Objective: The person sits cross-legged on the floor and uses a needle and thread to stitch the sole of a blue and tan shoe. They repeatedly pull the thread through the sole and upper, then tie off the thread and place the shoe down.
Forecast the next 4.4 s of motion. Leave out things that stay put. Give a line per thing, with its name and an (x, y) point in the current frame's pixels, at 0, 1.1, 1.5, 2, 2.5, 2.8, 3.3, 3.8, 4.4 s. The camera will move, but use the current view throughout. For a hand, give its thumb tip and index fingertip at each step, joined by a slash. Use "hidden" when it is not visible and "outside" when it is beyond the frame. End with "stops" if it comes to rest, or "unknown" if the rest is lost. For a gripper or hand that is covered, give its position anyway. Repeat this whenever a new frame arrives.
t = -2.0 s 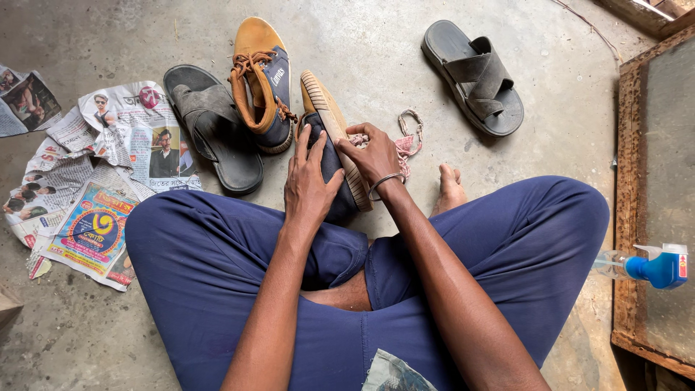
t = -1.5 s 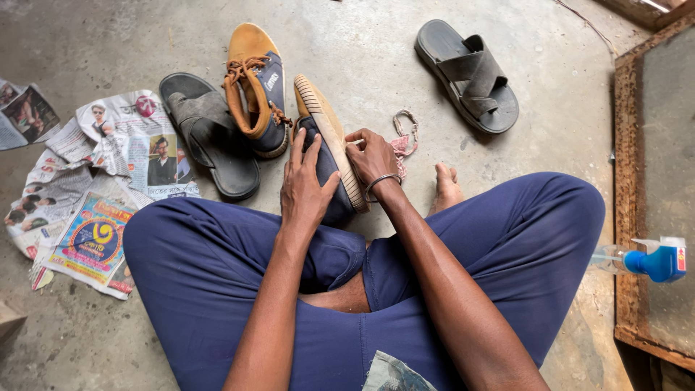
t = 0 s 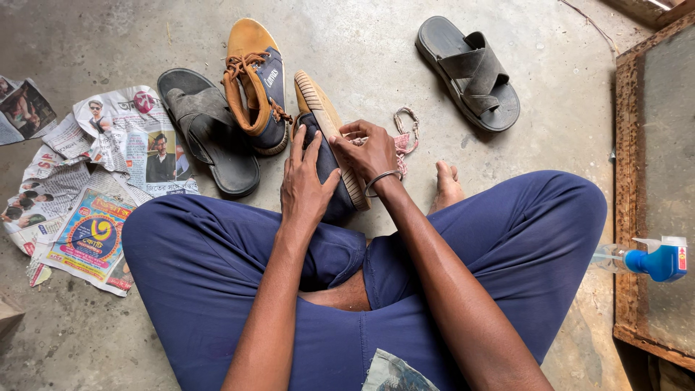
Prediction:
pink and white cord with needle: (397, 149) (375, 162) (378, 164) (373, 169) (375, 168) (378, 166) (392, 153) (398, 150) (384, 164)
right hand: (333, 140)/(344, 133) (347, 137)/(350, 125) (351, 132)/(348, 128) (352, 124)/(351, 130) (370, 124)/(355, 125) (341, 137)/(345, 131) (334, 142)/(344, 141) (332, 140)/(344, 138) (350, 128)/(351, 134)

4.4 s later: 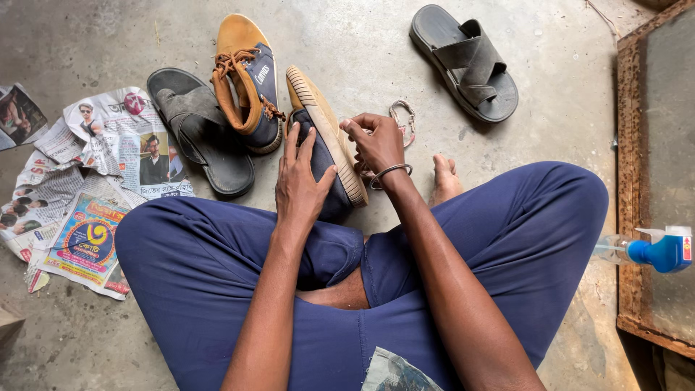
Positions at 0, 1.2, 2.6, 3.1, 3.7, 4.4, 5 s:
pink and white cord with needle: (380, 160) (390, 144) (395, 144) (395, 145) (381, 147) (390, 148) (370, 159)
right hand: (345, 124)/(347, 130) (330, 136)/(336, 130) (324, 136)/(341, 131) (328, 132)/(336, 130) (338, 131)/(342, 131) (333, 137)/(339, 133) (343, 130)/(344, 123)

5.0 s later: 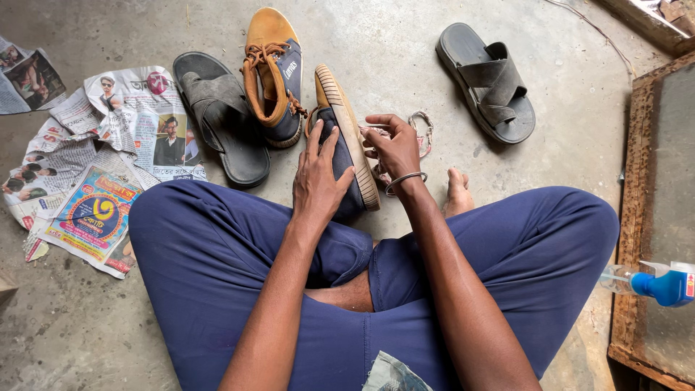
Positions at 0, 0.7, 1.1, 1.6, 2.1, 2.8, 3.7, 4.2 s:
pink and white cord with needle: (389, 161) (406, 153) (414, 149) (419, 148) (421, 152) (420, 148) (393, 167) (389, 164)
right hand: (366, 129)/(367, 122) (355, 141)/(357, 132) (349, 136)/(357, 137) (348, 130)/(356, 133) (347, 132)/(354, 133) (353, 138)/(360, 139) (368, 141)/(372, 140) (374, 129)/(372, 125)

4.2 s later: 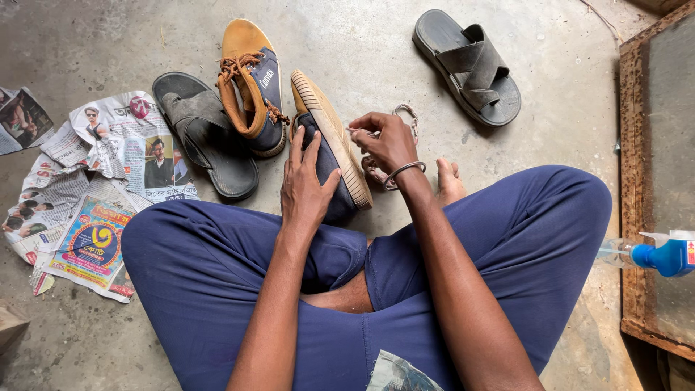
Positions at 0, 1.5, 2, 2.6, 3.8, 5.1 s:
pink and white cord with needle: (375, 165) (395, 147) (397, 147) (399, 144) (378, 172) (371, 170)
left hand: (339, 174)/(315, 134) (338, 175)/(314, 135) (338, 176)/(314, 135) (338, 175)/(315, 135) (328, 159)/(324, 156) (300, 146)/(313, 150)
right hand: (355, 133)/(353, 129) (338, 130)/(346, 132) (333, 139)/(344, 137) (341, 148)/(342, 146) (335, 144)/(335, 143) (345, 126)/(343, 127)

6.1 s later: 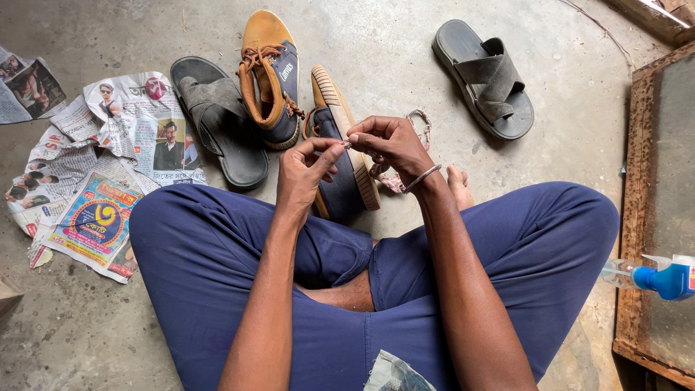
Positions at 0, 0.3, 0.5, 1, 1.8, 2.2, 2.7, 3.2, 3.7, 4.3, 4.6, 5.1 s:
blue and tan shoe: (340, 147) (340, 147) (340, 147) (340, 147) (340, 147) (340, 147) (330, 151) (325, 145) (334, 147) (336, 146) stops
pink and white cord with needle: (388, 171) (388, 171) (390, 171) (388, 170) (389, 167) (388, 165) (392, 160) (385, 154) (397, 150) (407, 148) (408, 148) (384, 167)
left hand: (340, 148)/(341, 147) (332, 144)/(334, 147) (327, 142)/(329, 144) (314, 139)/(322, 138) (214, 130)/(222, 131) (215, 135)/(194, 113) (356, 192)/(323, 123) (359, 198)/(321, 121) (359, 198)/(323, 120) (357, 196)/(326, 119) (356, 195)/(324, 119) (366, 200)/(326, 123)
right hand: (354, 136)/(351, 138) (355, 135)/(353, 138) (359, 133)/(358, 133) (355, 139)/(352, 140) (361, 136)/(357, 131) (376, 108)/(368, 122) (351, 148)/(350, 139) (339, 145)/(339, 138) (343, 141)/(350, 139) (351, 141)/(356, 141) (347, 142)/(355, 143) (377, 127)/(385, 134)

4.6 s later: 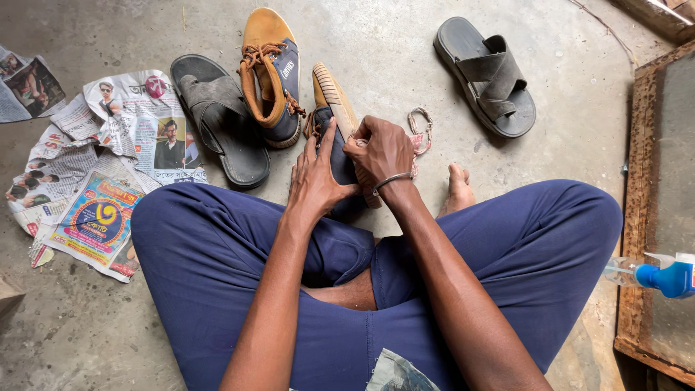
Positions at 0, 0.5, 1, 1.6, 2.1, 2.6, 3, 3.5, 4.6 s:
pink and white cord with needle: (413, 146) (389, 164) (385, 159) (393, 157) (406, 149) (415, 147) (416, 146) (414, 146) (405, 148)
right hand: (352, 140)/(360, 140) (382, 124)/(389, 132) (379, 115)/(385, 120) (369, 134)/(367, 130) (357, 136)/(356, 130) (356, 130)/(359, 131) (352, 129)/(356, 125) (350, 133)/(360, 129) (357, 126)/(362, 130)

